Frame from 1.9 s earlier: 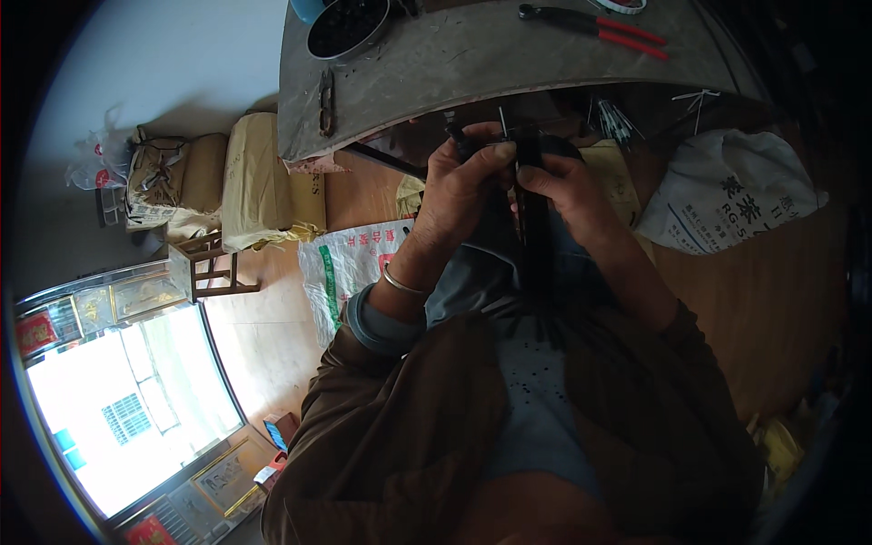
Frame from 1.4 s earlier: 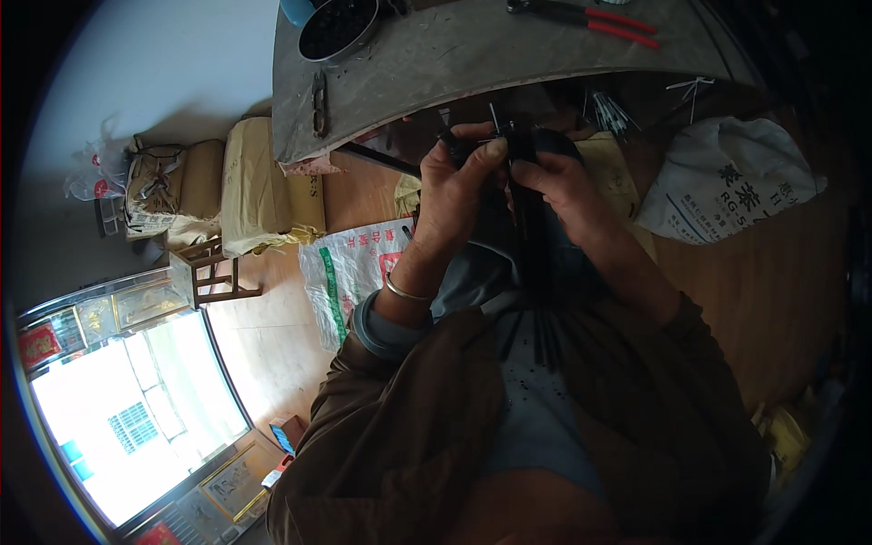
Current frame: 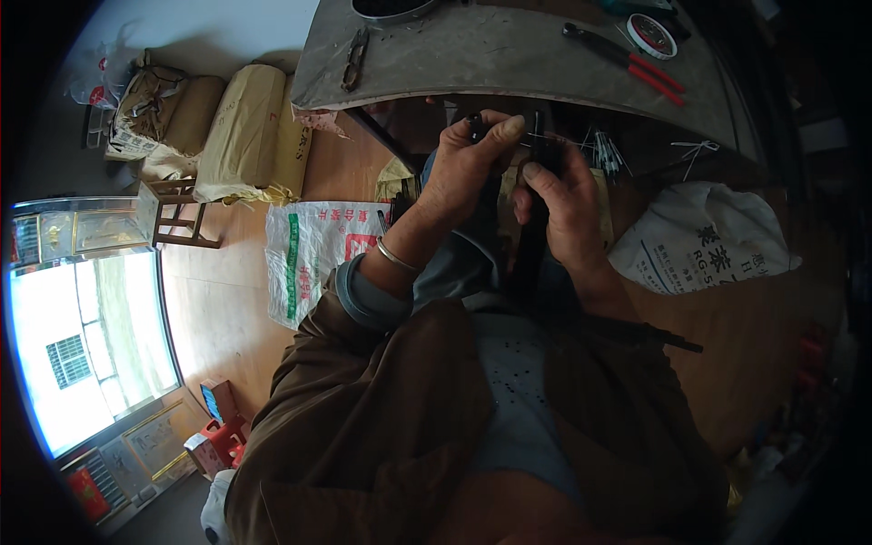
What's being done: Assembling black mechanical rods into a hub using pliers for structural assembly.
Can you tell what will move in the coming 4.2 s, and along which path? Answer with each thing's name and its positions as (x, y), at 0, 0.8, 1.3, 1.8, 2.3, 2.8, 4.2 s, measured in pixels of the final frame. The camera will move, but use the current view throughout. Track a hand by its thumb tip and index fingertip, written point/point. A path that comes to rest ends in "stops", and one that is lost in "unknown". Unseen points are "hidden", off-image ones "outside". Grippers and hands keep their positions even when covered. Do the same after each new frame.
bundle of thin black rods: (531, 238) (532, 230) (528, 231) (529, 233) (529, 235) (528, 237) (531, 216)
black plastic hub: (478, 128) (533, 90) (525, 89) (531, 88) (530, 92) stops
left hand: (513, 121)/(520, 131) (541, 89)/(548, 90) (552, 105)/(553, 86) (536, 98)/(542, 62) (530, 93)/(541, 70) (526, 92)/(539, 73) (532, 147)/(533, 126)

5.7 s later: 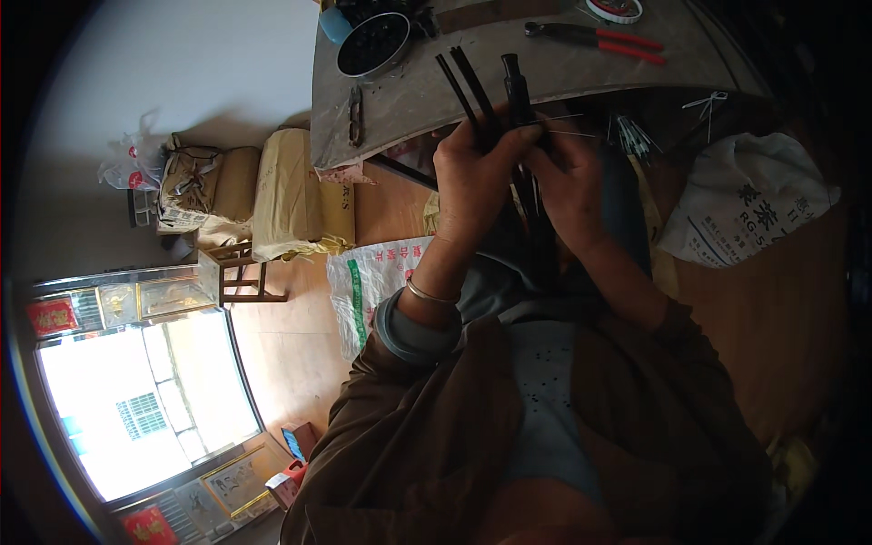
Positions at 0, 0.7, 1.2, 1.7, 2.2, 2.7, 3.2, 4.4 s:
bundle of thin black rods: (529, 204) (517, 202) (518, 205) (526, 204) (532, 197) (532, 192) (528, 179) (509, 181)
black plastic hub: (516, 89) (505, 96) (504, 100) (520, 102) (530, 94) (536, 94) (517, 88) (498, 98)
left hand: (527, 131)/(518, 111) (511, 139)/(506, 122) (521, 140)/(520, 126) (522, 141)/(529, 128) (528, 125)/(550, 122) (533, 118)/(566, 127) (518, 110)/(539, 117) (502, 128)/(526, 143)
right hand: (521, 146)/(524, 119) (514, 155)/(518, 160) (517, 160)/(519, 163) (527, 158)/(527, 156) (533, 155)/(526, 139) (532, 158)/(525, 136) (552, 134)/(555, 128) (589, 51)/(600, 40)

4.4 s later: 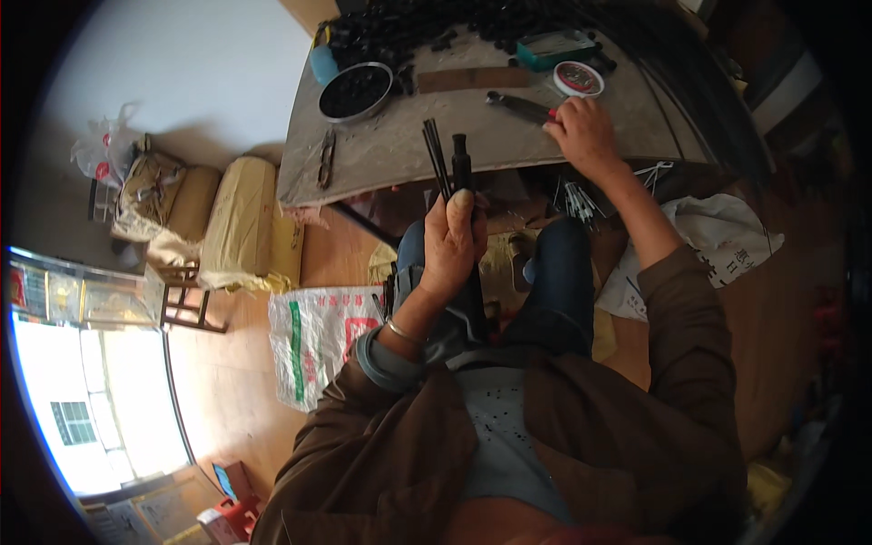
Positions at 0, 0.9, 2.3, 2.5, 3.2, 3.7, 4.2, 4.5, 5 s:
black plastic hub: (462, 162) (446, 161) (459, 176) (476, 180) (475, 174) (474, 172) (472, 169) (459, 166) (467, 164)
red-handled pliers: (548, 114) (541, 222) (539, 260) (529, 303) (530, 295) (550, 272) (547, 265) (564, 242) (550, 256)
left hand: (462, 189)/(481, 205) (446, 183)/(467, 200) (447, 200)/(476, 219) (456, 202)/(492, 224) (460, 196)/(497, 220) (452, 189)/(487, 225) (464, 190)/(493, 208) (461, 188)/(488, 204) (491, 191)/(494, 199)
right hand: (548, 124)/(560, 115) (564, 232)/(571, 210) (541, 317)/(538, 309) (546, 318)/(533, 331) (534, 301)/(540, 324) (553, 288)/(574, 293) (560, 275)/(567, 268) (592, 239)/(597, 209) (567, 262)/(574, 236)

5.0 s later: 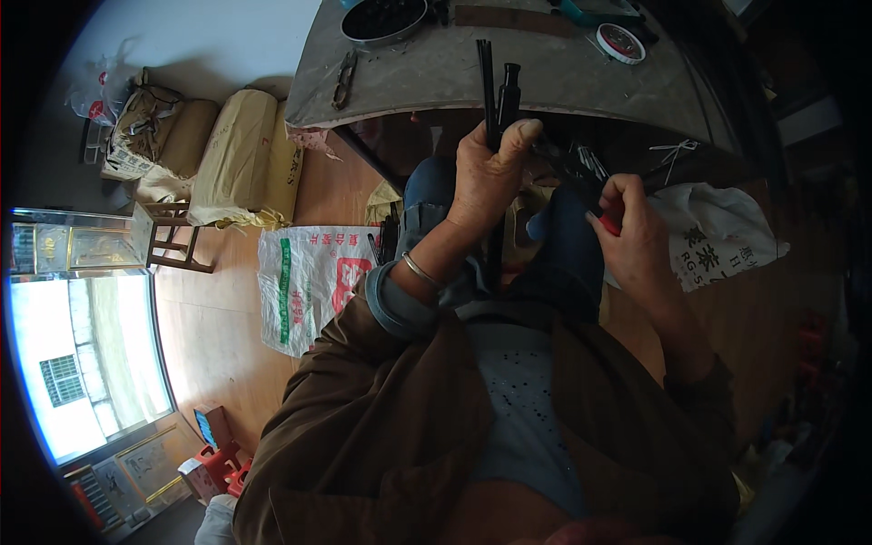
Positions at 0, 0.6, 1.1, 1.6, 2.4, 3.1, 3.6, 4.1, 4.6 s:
black plastic hub: (510, 94) (517, 102) (511, 106) (513, 106) (504, 105) (525, 110) (519, 105) (516, 100) (532, 114)
red-handled pliers: (594, 200) (594, 244) (584, 243) (593, 239) (601, 202) (596, 237) (598, 221) (600, 209) (585, 247)
left hand: (534, 125)/(532, 136) (530, 130)/(536, 147) (493, 114)/(530, 144) (515, 130)/(532, 149) (510, 127)/(526, 144) (515, 126)/(545, 146) (517, 127)/(536, 150) (507, 116)/(534, 143) (523, 135)/(548, 174)
right hand: (597, 215)/(610, 188) (610, 253)/(586, 257) (597, 256)/(584, 263) (605, 276)/(589, 267) (615, 225)/(604, 211) (612, 256)/(605, 268) (593, 243)/(584, 233) (586, 225)/(572, 209) (601, 239)/(602, 290)

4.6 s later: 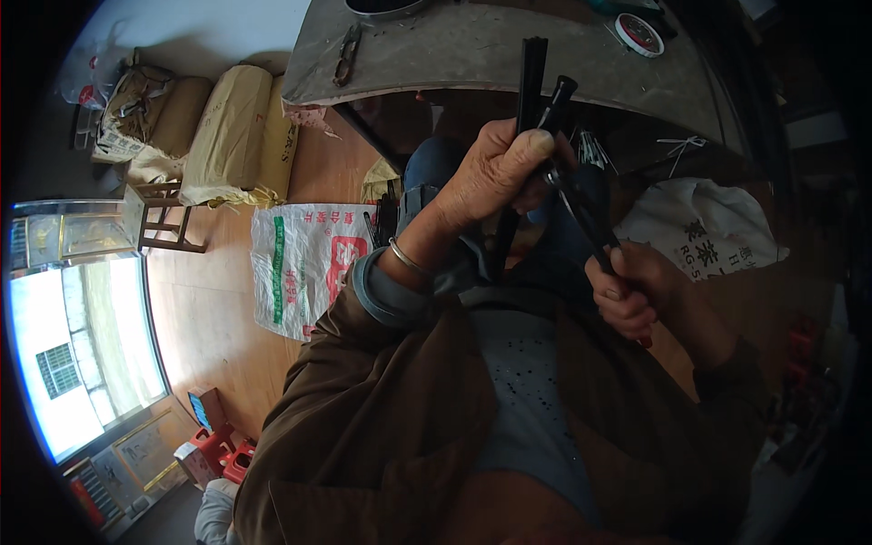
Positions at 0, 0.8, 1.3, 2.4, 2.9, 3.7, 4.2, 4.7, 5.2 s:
bundle of thin black rods: (520, 163) (496, 160) (503, 162) (499, 136) (503, 123) (499, 137) (488, 149) stops
black plastic hub: (556, 106) (522, 94) (534, 94) (512, 67) (513, 67) (519, 71) (509, 76) (503, 73) (501, 74)
red-handled pliers: (599, 248) (595, 234) (597, 230) (650, 57) (642, 23) (590, 94) (576, 110) (565, 111) (569, 118)
left hand: (547, 129)/(567, 169) (515, 112)/(541, 141) (514, 102)/(548, 149) (501, 74)/(532, 110) (503, 71)/(529, 106) (509, 84)/(535, 90) (501, 93)/(520, 109) (487, 91)/(519, 94) (485, 91)/(527, 104)
right hand: (616, 242)/(613, 292) (604, 248)/(586, 248) (605, 248)/(575, 248) (647, 71)/(655, 63) (639, 28)/(649, 30) (563, 81)/(552, 103) (537, 94)/(527, 121) (529, 96)/(522, 120) (525, 105)/(518, 107)

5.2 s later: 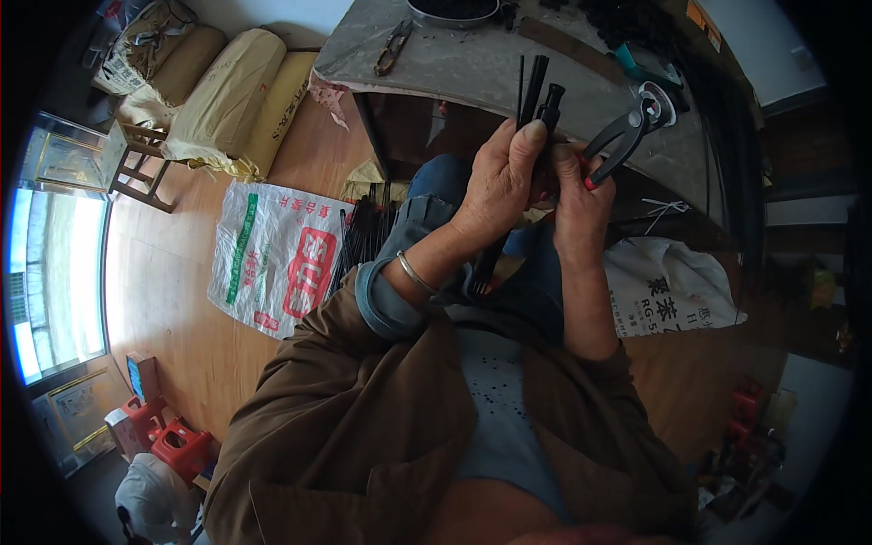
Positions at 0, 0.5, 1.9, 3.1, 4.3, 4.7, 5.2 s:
bundle of thin black rods: (512, 174) (519, 172) (503, 172) (520, 176) (500, 149) (510, 54) (622, 223)
black plastic hub: (549, 110) (554, 112) (535, 108) (559, 119) (518, 94) outside (652, 241)
red-handled pliers: (594, 165) (600, 159) (607, 195) (598, 233) (603, 140) (625, 127) (626, 122)
left hand: (535, 122)/(560, 143) (544, 122)/(558, 150) (518, 104)/(545, 157) (542, 115)/(558, 168) (532, 109)/(533, 123) (530, 4)/(526, 32) (562, 187)/(570, 211)
right hand: (561, 144)/(549, 143) (572, 140)/(549, 141) (583, 196)/(573, 178) (579, 249)/(581, 251) (584, 156)/(604, 143) (584, 134)/(602, 128) (672, 229)/(656, 218)

